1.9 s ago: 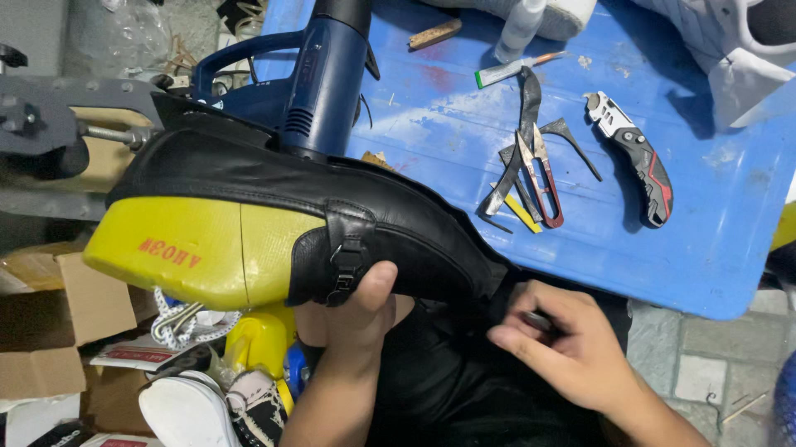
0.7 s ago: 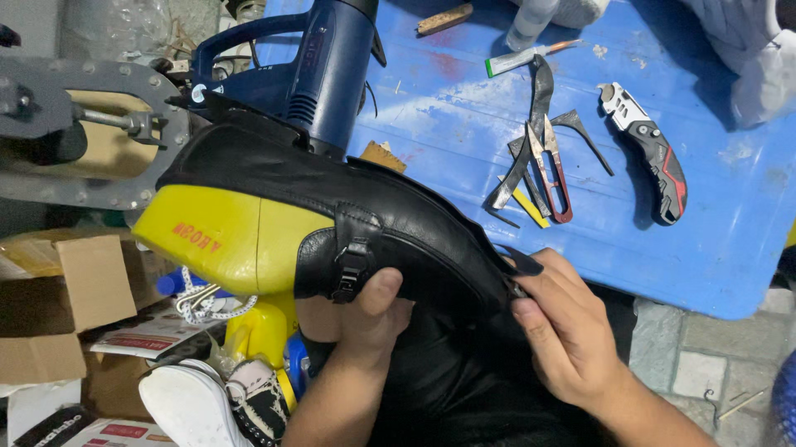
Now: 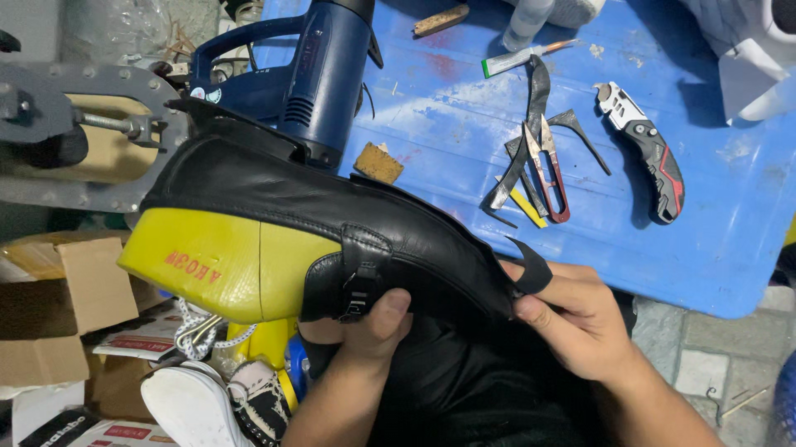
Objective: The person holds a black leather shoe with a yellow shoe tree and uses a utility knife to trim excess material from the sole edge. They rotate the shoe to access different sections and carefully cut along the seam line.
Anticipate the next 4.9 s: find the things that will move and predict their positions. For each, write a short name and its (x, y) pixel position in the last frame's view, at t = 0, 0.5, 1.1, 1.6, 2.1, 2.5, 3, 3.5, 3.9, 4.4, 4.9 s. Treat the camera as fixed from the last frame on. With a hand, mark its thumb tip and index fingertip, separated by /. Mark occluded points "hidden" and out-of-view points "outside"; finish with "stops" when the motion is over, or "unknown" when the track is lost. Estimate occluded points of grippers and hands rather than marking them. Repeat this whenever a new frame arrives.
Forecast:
black leather shoe with yellow shoe tree: (313, 241) (319, 230) (322, 235) (325, 240) (327, 245) (335, 224) (326, 232) (309, 243) (308, 249) (319, 251) (326, 256)
curved black strip of sole rubber: (534, 269) (538, 275) (548, 276) (557, 276) (562, 280) (552, 269) (545, 293) (539, 292) (539, 289) (551, 292) (560, 303)
left hand: (404, 297)/(395, 246) (398, 290)/(398, 240) (412, 296)/(412, 256) (417, 298)/(413, 253) (422, 301)/(420, 260) (403, 275)/(394, 235) (397, 289)/(389, 246) (396, 301)/(387, 260) (398, 307)/(389, 261) (411, 317)/(403, 268) (416, 328)/(419, 273)

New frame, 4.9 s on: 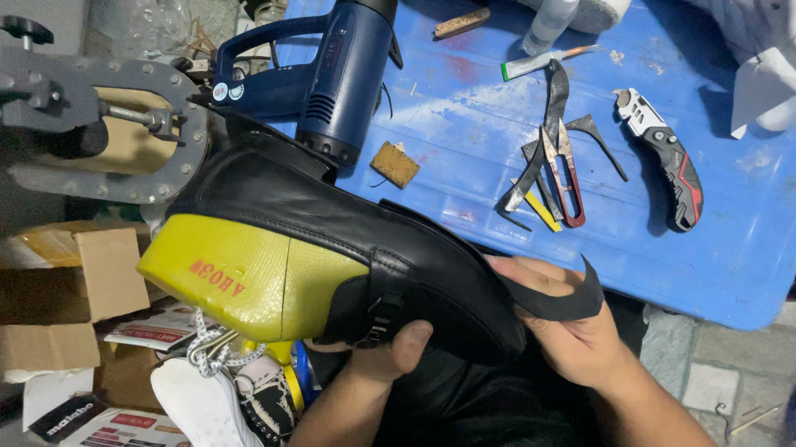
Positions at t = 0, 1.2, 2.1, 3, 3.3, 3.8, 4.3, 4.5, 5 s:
black leather shoe with yellow shoe tree: (338, 251) (343, 235) (338, 244) (357, 248) (366, 247) (384, 248) (399, 250) (403, 251) (412, 258)
curved black strip of sole rubber: (570, 305) (555, 311) (558, 311) (567, 316) (577, 321) (600, 322) (615, 321) (611, 323) (598, 315)
left hand: (424, 325)/(429, 271) (400, 307)/(399, 254) (420, 315)/(416, 264) (440, 325)/(432, 274) (444, 331)/(440, 281) (453, 351)/(452, 296) (450, 371)/(448, 319) (446, 377)/(445, 318) (431, 392)/(439, 305)
right hand: (519, 304)/(499, 265) (517, 319)/(494, 276) (514, 304)/(492, 259) (512, 286)/(489, 249) (511, 283)/(489, 243) (513, 286)/(493, 245) (514, 287)/(494, 245) (513, 291)/(491, 246) (512, 297)/(493, 248)

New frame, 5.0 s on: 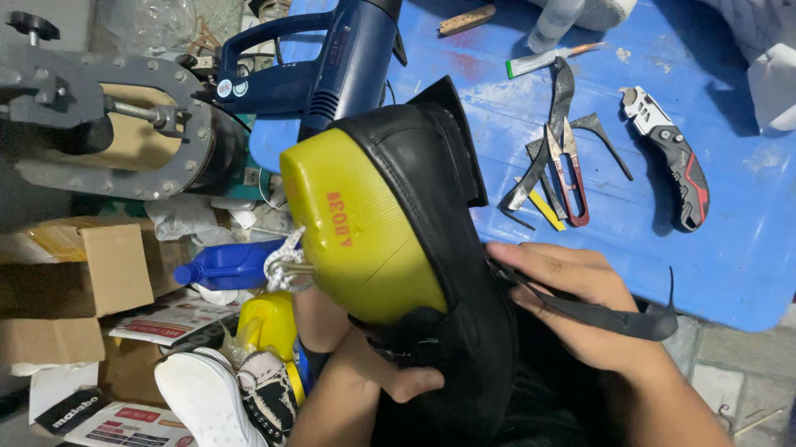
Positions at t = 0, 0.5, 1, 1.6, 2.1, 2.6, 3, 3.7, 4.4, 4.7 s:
black leather shoe with yellow shoe tree: (417, 258) (430, 273) (435, 276) (431, 273) (429, 265) (435, 264) (465, 270) (450, 239) (518, 304) (525, 320)
slim silver and red snap-off knife: hidden hidden hidden hidden (612, 216) (661, 234) (684, 232) (627, 161) (618, 196) (618, 196)
curved black strip of sole rubber: (603, 317) (607, 314) (599, 303) (585, 314) (659, 234) (725, 333) outside stops
left hand: (435, 391)/(443, 305) (423, 380)/(432, 300) (423, 379)/(431, 284) (413, 372)/(426, 284) (430, 373)/(451, 289) (439, 325)/(481, 260) (438, 324)/(502, 275) (475, 322)/(477, 262) (433, 282)/(498, 266) (439, 309)/(499, 288)
right hand: (517, 298)/(498, 249) (527, 311)/(508, 272) (531, 306)/(509, 270) (516, 301)/(505, 266) (629, 233)/(618, 179) (694, 186)/(662, 185) (715, 265)/(675, 169) (611, 186)/(648, 132) (724, 293)/(598, 243) (636, 334)/(582, 264)

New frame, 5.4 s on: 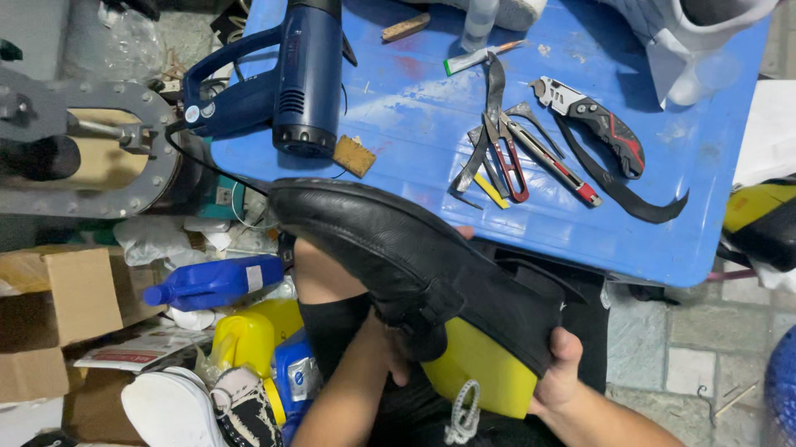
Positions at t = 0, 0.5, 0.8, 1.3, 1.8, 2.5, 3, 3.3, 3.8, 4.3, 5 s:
black leather shoe with yellow shoe tree: (429, 286) (330, 220) (397, 168) (403, 157) (415, 178) (424, 187) (430, 192) (432, 186) (430, 185) (437, 162) (425, 161)
black and red folding utility knife: (597, 123) (597, 123) (584, 117) (576, 129) (478, 199) (473, 214) (477, 217) (477, 211) (478, 210) (488, 187) (477, 186)
left hand: (424, 265)/(462, 230) (255, 237)/(340, 178) (328, 179)/(402, 171) (344, 136)/(414, 147) (350, 134)/(425, 145) unknown
right hand: (564, 335)/(483, 310) (494, 325)/(484, 304) (568, 144)/(590, 105) (571, 155)/(588, 119) (497, 332)/(476, 173) (488, 346)/(474, 202) (504, 356)/(481, 202) (507, 347)/(480, 198) (506, 342)/(481, 196) (497, 310)/(491, 183) (486, 307)/(477, 181)

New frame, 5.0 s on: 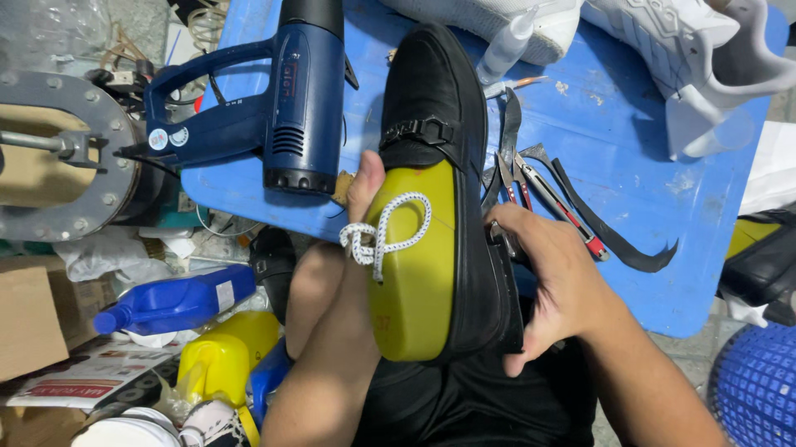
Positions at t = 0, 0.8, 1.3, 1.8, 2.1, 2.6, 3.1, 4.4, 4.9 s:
black and red folding utility knife: (507, 245) (514, 245) (513, 246) (516, 251) (518, 252) (517, 252) (521, 254) (525, 265) (526, 266)
left hand: (379, 145)/(469, 158) (373, 147)/(463, 160) (372, 148)/(461, 160) (368, 151)/(458, 161) (367, 152)/(456, 162) (364, 153)/(453, 163) (362, 156)/(451, 164) (356, 163)/(444, 170) (355, 166)/(440, 171)
right hand: (507, 370)/(491, 219) (510, 373)/(499, 225) (512, 379)/(498, 224) (516, 382)/(499, 226) (518, 381)/(500, 227) (517, 380)/(499, 229) (517, 377)/(503, 233) (510, 368)/(509, 241) (507, 363)/(507, 241)

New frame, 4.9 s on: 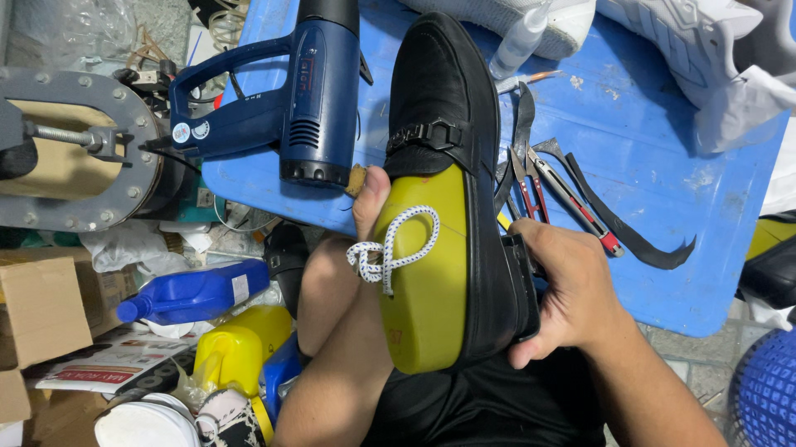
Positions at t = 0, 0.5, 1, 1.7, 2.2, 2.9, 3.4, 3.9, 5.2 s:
black leather shoe with yellow shoe tree: (445, 199) (444, 199) (442, 199) (440, 199) (439, 199) (438, 196) (438, 196) (436, 197) (426, 200)
black and red folding utility knife: (534, 268) (534, 269) (534, 270) (536, 274) (538, 277) (540, 278) (542, 278) (543, 278) (552, 281)
left hand: (364, 166)/(448, 172) (363, 167)/(447, 173) (362, 169)/(446, 175) (358, 170)/(443, 176) (357, 172)/(442, 175) (354, 174)/(439, 177) (352, 173)/(436, 176) (349, 174)/(431, 171) (341, 179)/(425, 167)
right hand: (512, 365)/(516, 243) (513, 367)/(513, 246) (511, 364)/(511, 242) (513, 366)/(512, 247) (514, 364)/(517, 247) (519, 363)/(519, 255) (521, 358)/(522, 258) (525, 350)/(522, 254) (531, 332)/(528, 257)

